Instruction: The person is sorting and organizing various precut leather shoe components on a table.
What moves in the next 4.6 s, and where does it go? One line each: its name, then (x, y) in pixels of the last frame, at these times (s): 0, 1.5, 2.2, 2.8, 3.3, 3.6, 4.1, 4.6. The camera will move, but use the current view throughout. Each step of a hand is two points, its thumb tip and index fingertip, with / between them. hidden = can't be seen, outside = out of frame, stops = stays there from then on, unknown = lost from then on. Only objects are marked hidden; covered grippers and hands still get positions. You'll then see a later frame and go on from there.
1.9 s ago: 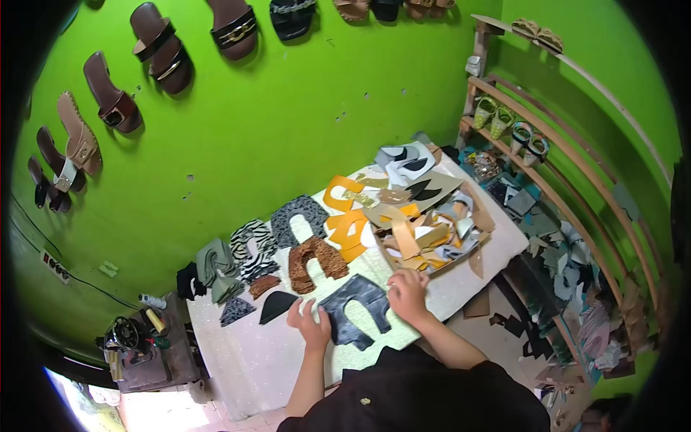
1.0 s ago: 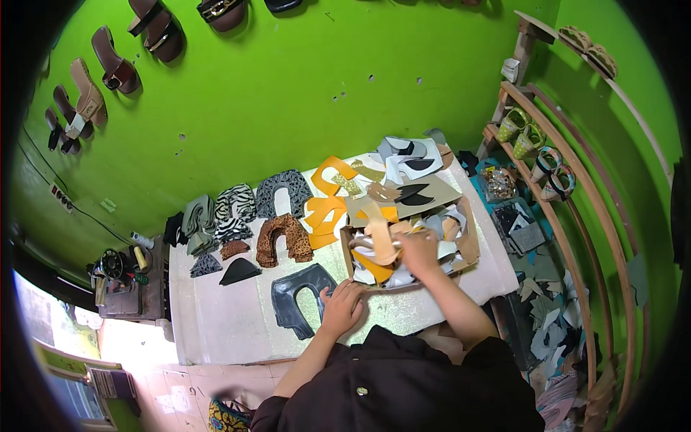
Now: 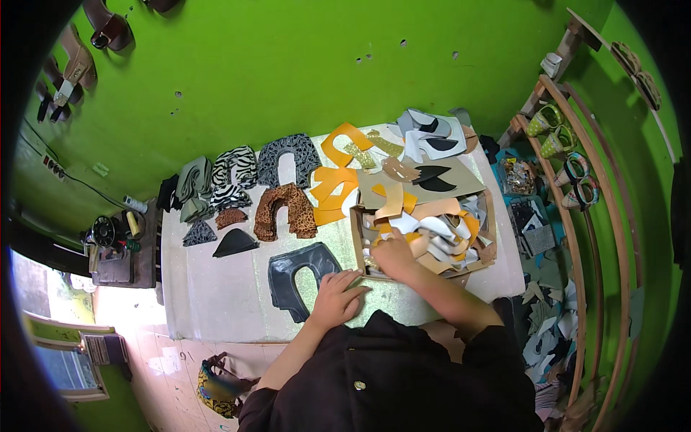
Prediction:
olive green leather pieces: hidden hidden hidden (422, 262) (355, 261) (363, 267) (358, 268) (353, 261)
left hand: (356, 299)/(367, 286) (354, 265)/(357, 255) (360, 279)/(362, 271) (370, 273)/(357, 257) (347, 260)/(333, 242) (357, 264)/(362, 254) (346, 261)/(358, 270) (350, 263)/(363, 268)
right hand: (383, 260)/(372, 249) (370, 249)/(369, 250) (372, 238)/(370, 225) (402, 266)/(406, 261) (409, 252)/(410, 246) (392, 263)/(386, 244) (375, 282)/(358, 262) (358, 301)/(347, 275)

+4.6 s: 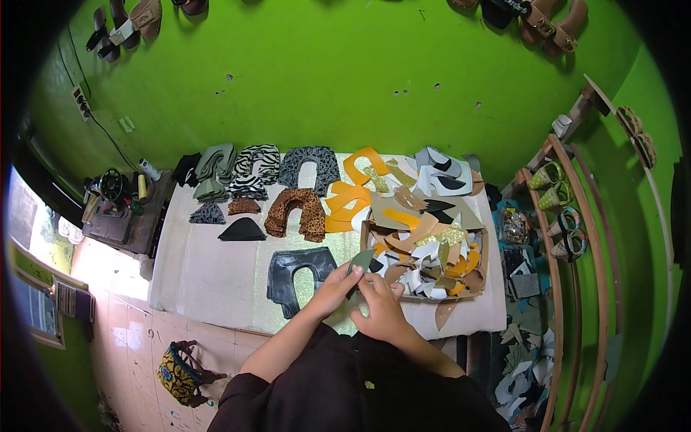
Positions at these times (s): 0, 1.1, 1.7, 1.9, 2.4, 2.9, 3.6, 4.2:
olive green leather pieces: (361, 265) (360, 292) (352, 303) (335, 301) (272, 281) (209, 214) (221, 197) (217, 193)
left hand: (358, 265)/(367, 274) (363, 304)/(367, 301) (352, 321)/(355, 292) (336, 317)/(336, 287) (275, 292)/(275, 275) (195, 219)/(197, 218) (212, 200)/(212, 201) (212, 200)/(208, 195)
right hand: (357, 302)/(353, 276) (386, 313)/(388, 272) (363, 313)/(358, 293) (348, 315)/(343, 287) (289, 281)/(289, 282) (219, 199)/(229, 196) (230, 200)/(235, 203) (226, 195)/(229, 182)

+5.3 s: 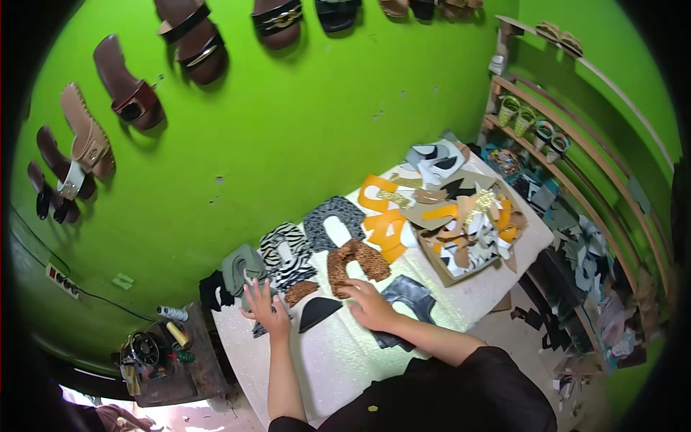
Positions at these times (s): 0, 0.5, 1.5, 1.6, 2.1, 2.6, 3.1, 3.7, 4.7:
brown leopard-print leather piece: hidden hidden hidden (454, 264) (468, 245) (473, 250) (464, 261) (445, 283) (306, 288)
left hand: (277, 297)/(268, 281) (447, 291)/(448, 278) (449, 291)/(449, 287) (449, 292)/(450, 287) (461, 267)/(448, 256) (464, 258)/(468, 266) (450, 281)/(450, 290) (427, 294)/(423, 290) (295, 289)/(297, 285)
right hand: (352, 305)/(343, 289) (491, 244)/(497, 225) (452, 272)/(446, 272) (457, 265)/(451, 265) (468, 249)/(462, 245) (474, 259)/(476, 253) (466, 264)/(460, 258) (448, 283)/(445, 283) (436, 292)/(434, 295)

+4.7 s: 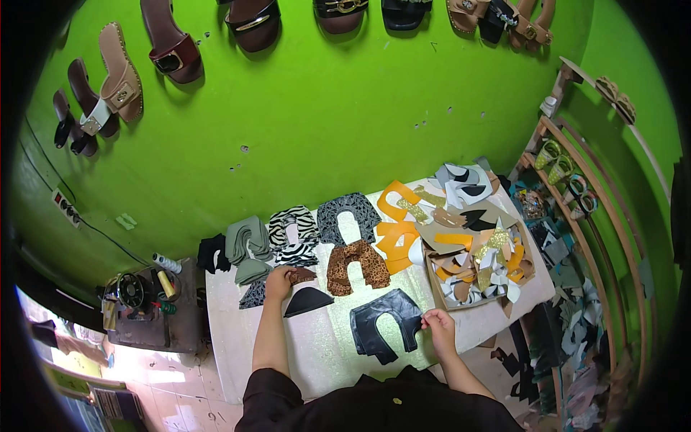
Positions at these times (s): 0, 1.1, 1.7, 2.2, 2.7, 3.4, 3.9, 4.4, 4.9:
left hand: (289, 273)/(293, 270) (293, 267)/(290, 264) (432, 291)/(433, 287) (448, 293)/(445, 279) (440, 316)/(443, 309) (445, 315)/(443, 310) (446, 316)/(443, 311) (447, 316)/(445, 307) (445, 314)/(445, 300)
right hand: (426, 315)/(423, 316) (458, 322)/(455, 321) (434, 292)/(433, 286) (469, 278)/(467, 268) (446, 288)/(440, 286) (474, 288)/(470, 285) (459, 298)/(453, 278) (500, 281)/(501, 259) (470, 269)/(469, 265)

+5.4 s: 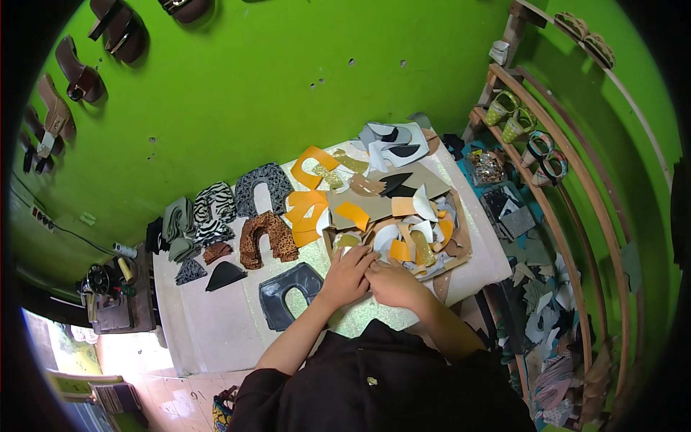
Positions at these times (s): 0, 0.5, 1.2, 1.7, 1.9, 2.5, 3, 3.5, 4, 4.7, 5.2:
olive green leather pieces: hidden hidden hidden hidden hidden hidden (432, 227) (406, 248) (389, 246) (356, 253) (360, 281)
left hand: (367, 276)/(374, 254) (373, 274)/(373, 260) (377, 270)/(379, 264) (381, 274)/(380, 264) (382, 274)/(381, 264) (381, 274)/(381, 263) (384, 268)/(384, 252) (379, 268)/(374, 260) (368, 241)/(362, 235) (346, 251)/(350, 247) (354, 267)/(363, 274)
right hand: (376, 287)/(370, 270) (426, 242)/(434, 220) (386, 286)/(379, 283) (427, 213)/(432, 202) (432, 218)/(434, 214) (452, 242)/(439, 229) (440, 229)/(444, 226) (407, 247)/(404, 243) (427, 256)/(421, 251) (399, 281)/(390, 277) (365, 283)/(358, 254)

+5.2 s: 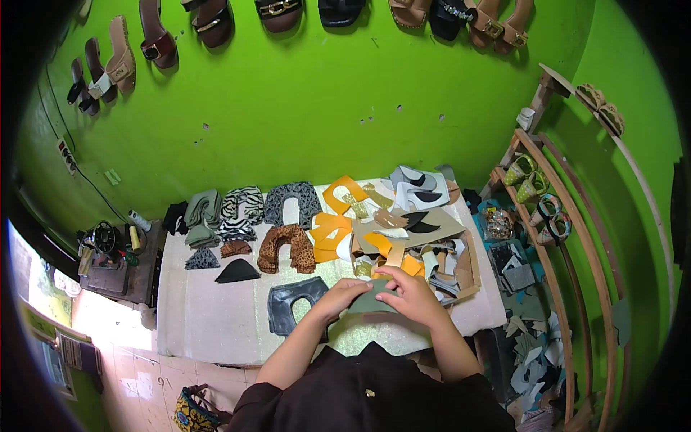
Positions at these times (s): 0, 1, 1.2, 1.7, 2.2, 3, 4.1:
olive green leather pieces: (374, 298) (356, 294) (353, 292) (324, 288) (259, 291) (211, 234) (198, 235)
black and grey patterned leather piece: hidden (439, 251) (447, 239) (443, 261) (342, 273) (290, 293) (215, 302)
left hand: (371, 285)/(377, 293) (346, 291)/(354, 294) (343, 288)/(350, 289) (310, 288)/(313, 279) (247, 289)/(250, 290) (203, 229)/(204, 229) (227, 312)/(206, 274)
right hand: (379, 299)/(378, 272) (443, 252)/(443, 245) (456, 244)/(458, 242) (447, 268)/(447, 260) (344, 281)/(350, 265) (290, 301)/(297, 302) (214, 313)/(213, 301)

